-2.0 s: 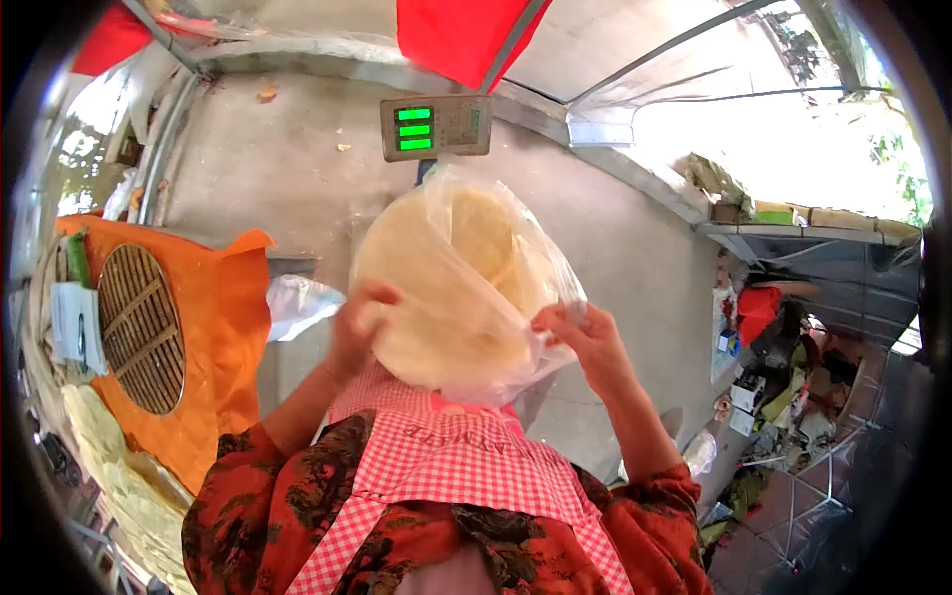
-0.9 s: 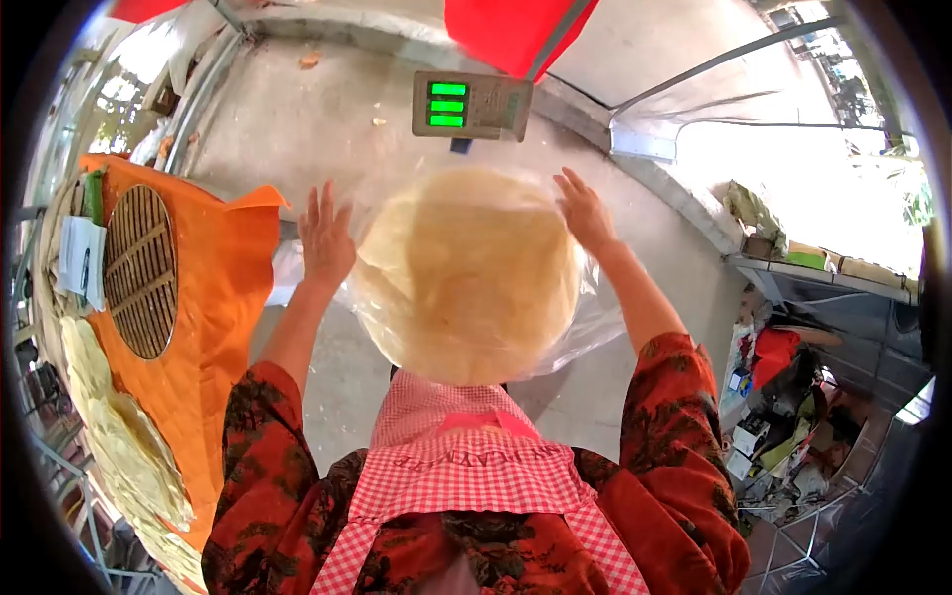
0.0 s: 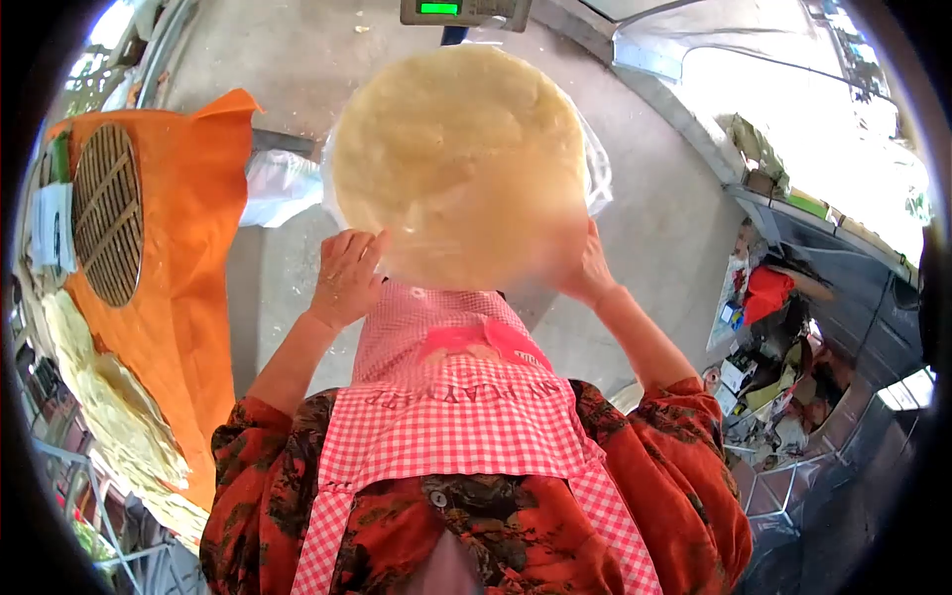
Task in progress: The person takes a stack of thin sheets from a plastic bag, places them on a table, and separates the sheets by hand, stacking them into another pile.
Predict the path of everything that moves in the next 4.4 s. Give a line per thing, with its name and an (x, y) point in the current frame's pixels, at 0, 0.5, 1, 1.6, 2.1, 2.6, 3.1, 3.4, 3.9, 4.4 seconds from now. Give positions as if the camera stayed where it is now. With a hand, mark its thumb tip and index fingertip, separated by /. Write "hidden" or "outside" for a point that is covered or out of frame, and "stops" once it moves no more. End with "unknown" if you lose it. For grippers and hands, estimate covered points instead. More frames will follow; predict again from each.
clear plastic bag: (464, 171) (456, 168) (469, 152) hidden hidden hidden hidden hidden hidden hidden
thin round pale sheet: hidden hidden hidden (137, 484) (131, 471) (117, 494) (141, 488) (142, 485) (140, 477) (129, 465)
left hand: (374, 274)/(386, 246) (390, 286)/(398, 271) (346, 346)/(344, 332) (216, 477)/(216, 472) (172, 487)/(171, 482) (174, 475)/(165, 474) (179, 482)/(181, 475) (176, 485)/(177, 476) (171, 484)/(168, 474) (167, 475)/(168, 464)
right hand: (541, 266)/(539, 229) (504, 299)/(484, 276) (503, 290)/(500, 271) (161, 450)/(160, 445) (157, 455)/(153, 457) (103, 478)/(103, 475) (149, 463)/(150, 464) (158, 462)/(156, 463) (143, 455)/(141, 450) (138, 437)/(138, 436)

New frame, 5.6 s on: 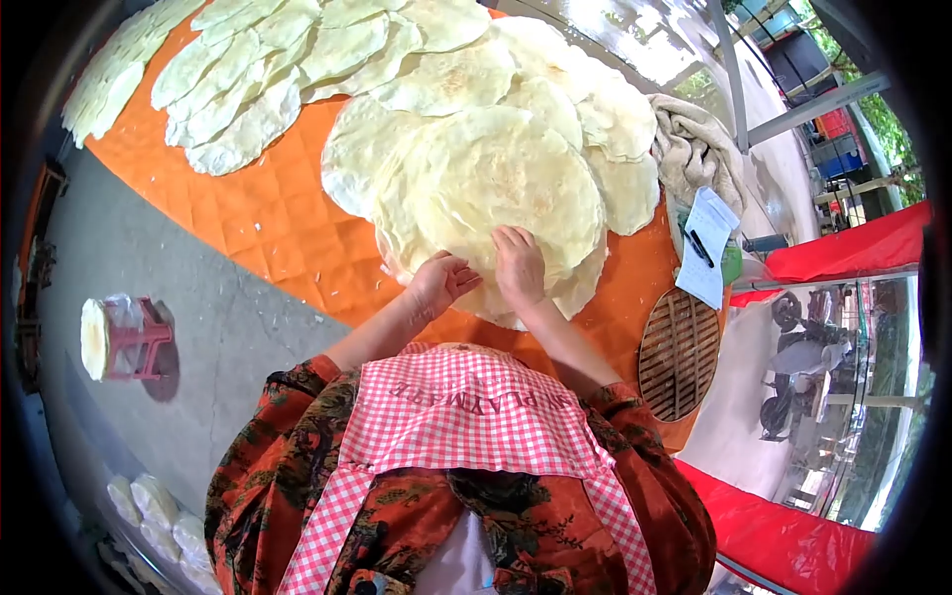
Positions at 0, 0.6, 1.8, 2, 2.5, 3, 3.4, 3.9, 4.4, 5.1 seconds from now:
thin round pale sheet: (506, 186) (492, 183) (508, 198) (506, 187) (505, 182) (505, 174) (509, 175) (501, 173) (484, 171) (592, 112)
left hand: (460, 262)/(463, 257) (462, 269)/(444, 241) (463, 262)/(463, 254) (462, 261)/(459, 249) (431, 237)/(415, 222) (432, 202)/(428, 205) (426, 211)/(429, 205) (450, 238)/(439, 218) (451, 231)/(437, 219) (439, 224)/(438, 220)
right hand: (500, 250)/(494, 236) (508, 240)/(507, 239) (509, 273)/(510, 253) (534, 239)/(529, 232) (519, 251)/(509, 240) (522, 240)/(524, 230) (523, 239)/(526, 231) (518, 244)/(513, 232) (463, 247)/(488, 212) (638, 81)/(629, 73)

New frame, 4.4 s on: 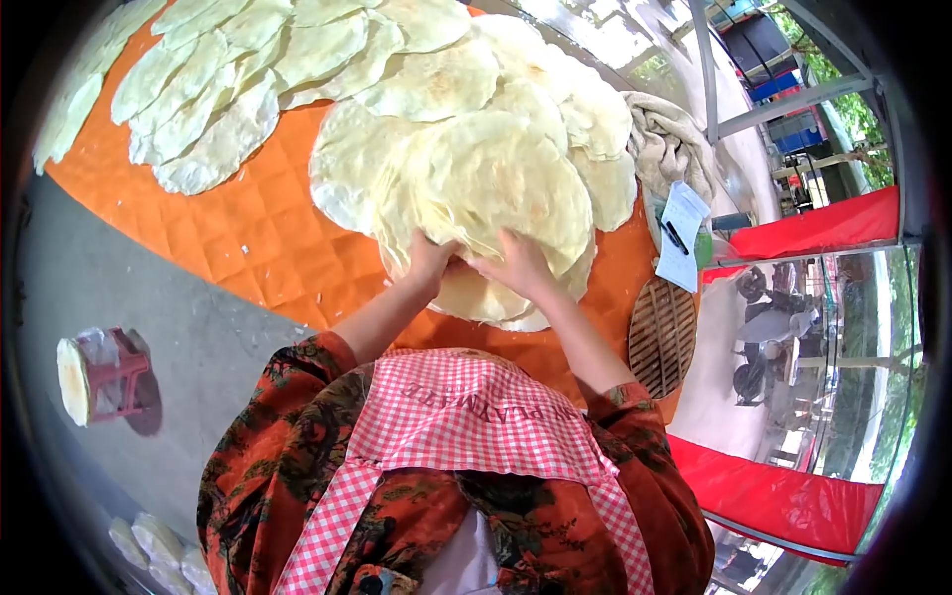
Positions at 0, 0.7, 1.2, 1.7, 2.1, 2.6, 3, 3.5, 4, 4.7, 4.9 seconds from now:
stack of thin round sheets: hidden hidden hidden hidden hidden hidden (486, 206) (483, 223) (479, 246) (476, 236) (506, 234)
thin round pale sheet: (498, 186) (599, 129) (496, 179) (497, 182) (502, 182) (579, 94) hidden hidden hidden hidden hidden
left hand: (457, 243)/(439, 230) (442, 235)/(439, 231) (418, 212)/(431, 213) (418, 199)/(435, 201) (441, 210)/(440, 206) (434, 227)/(433, 225) (427, 238)/(430, 234) (419, 251)/(422, 246) (395, 266)/(397, 257) (399, 249)/(402, 245) (401, 224)/(406, 222)
right hand: (477, 261)/(497, 224) (640, 98)/(630, 89) (469, 229)/(462, 224) (456, 222)/(460, 212) (454, 217)/(462, 203) (575, 144)/(572, 145) (446, 251)/(448, 238) (453, 301)/(458, 284) (574, 283)/(548, 275) (559, 303)/(581, 271) (553, 294)/(564, 269)

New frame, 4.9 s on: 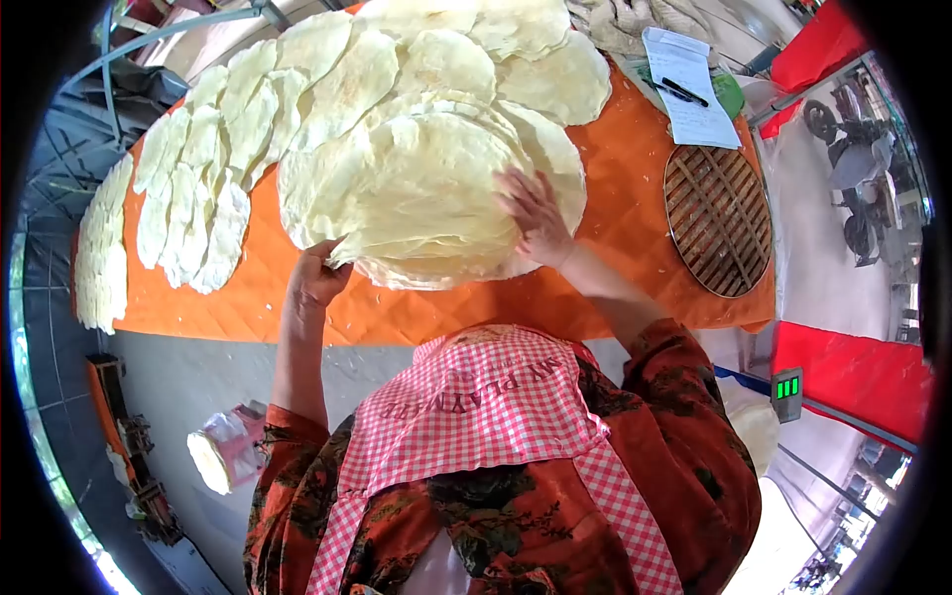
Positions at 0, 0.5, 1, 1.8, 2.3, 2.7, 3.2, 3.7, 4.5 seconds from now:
stack of thin round sheets: (424, 193) (396, 169) (433, 209) (440, 210) (439, 209) (427, 214) (379, 228) (686, 221) (666, 238)
left hand: (333, 238)/(341, 232) (299, 250)/(313, 233) (372, 258)/(369, 248) (353, 245)/(367, 237) (355, 213)/(380, 207) (342, 240)/(353, 226) (300, 264)/(310, 246) (613, 217)/(618, 205) (402, 294)/(396, 287)
right hand: (513, 226)/(496, 195) (465, 102)/(462, 85) (509, 178)/(515, 168) (528, 229)/(529, 217) (503, 235)/(516, 209) (495, 241)/(512, 206) (461, 231)/(479, 190) (726, 292)/(730, 280) (541, 268)/(541, 245)

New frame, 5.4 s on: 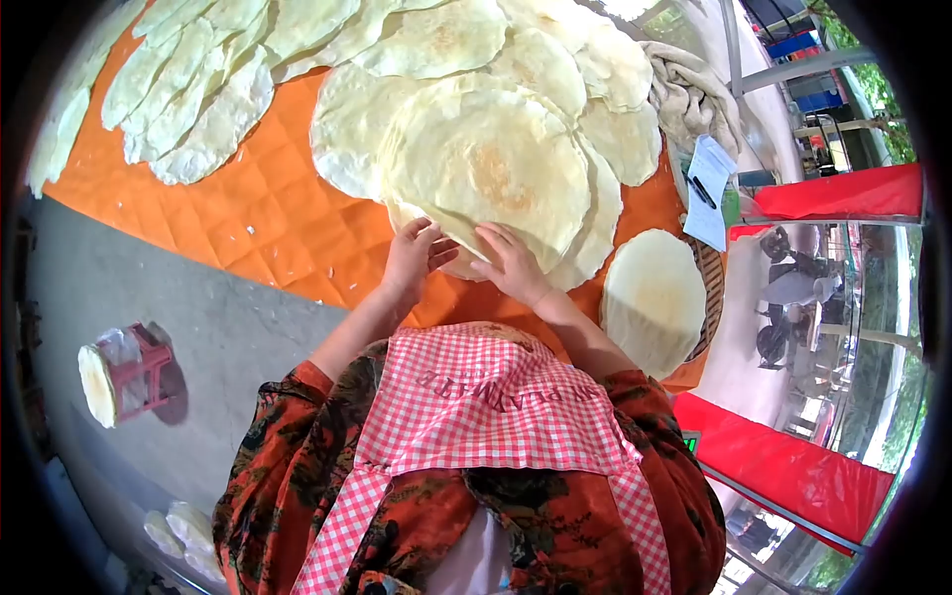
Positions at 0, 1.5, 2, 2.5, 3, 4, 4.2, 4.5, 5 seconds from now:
thin round sheet with browned center: (491, 171) (493, 155) (499, 190) (495, 189) (499, 188) (627, 108) (557, 101) (500, 179) (534, 151)
left hand: (433, 224)/(439, 224) (393, 181)/(419, 190) (424, 204)/(461, 204) (446, 217)/(456, 217) (450, 216)/(464, 219) (428, 228)/(430, 223) (430, 231)/(431, 225) (433, 229)/(435, 217) (412, 219)/(412, 209)
right hand: (476, 263)/(482, 230) (519, 223)/(508, 208) (472, 270)/(478, 226) (455, 237)/(452, 223) (466, 232)/(456, 224) (688, 103)/(678, 99) (594, 133)/(581, 128) (466, 247)/(463, 233) (576, 157)/(567, 157)

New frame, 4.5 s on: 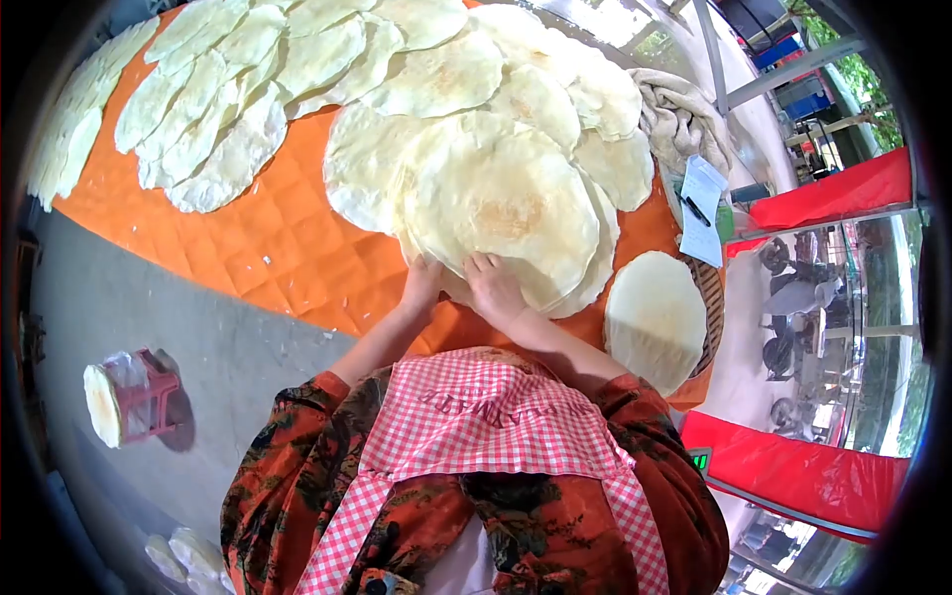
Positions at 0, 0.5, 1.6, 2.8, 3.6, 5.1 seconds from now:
thin round sheet with browned center: (503, 211) (531, 184) (500, 192) (513, 192) (543, 96) (494, 173)
left hand: (442, 260)/(444, 249) (423, 250)/(422, 242) (463, 273)/(465, 268) (476, 275)/(482, 268) (484, 268)/(491, 277) (473, 257)/(479, 255)
right hand: (474, 275)/(471, 262) (572, 186)/(564, 187) (509, 263)/(497, 248) (508, 269)/(510, 249) (587, 76)/(583, 68) (541, 201)/(529, 195)

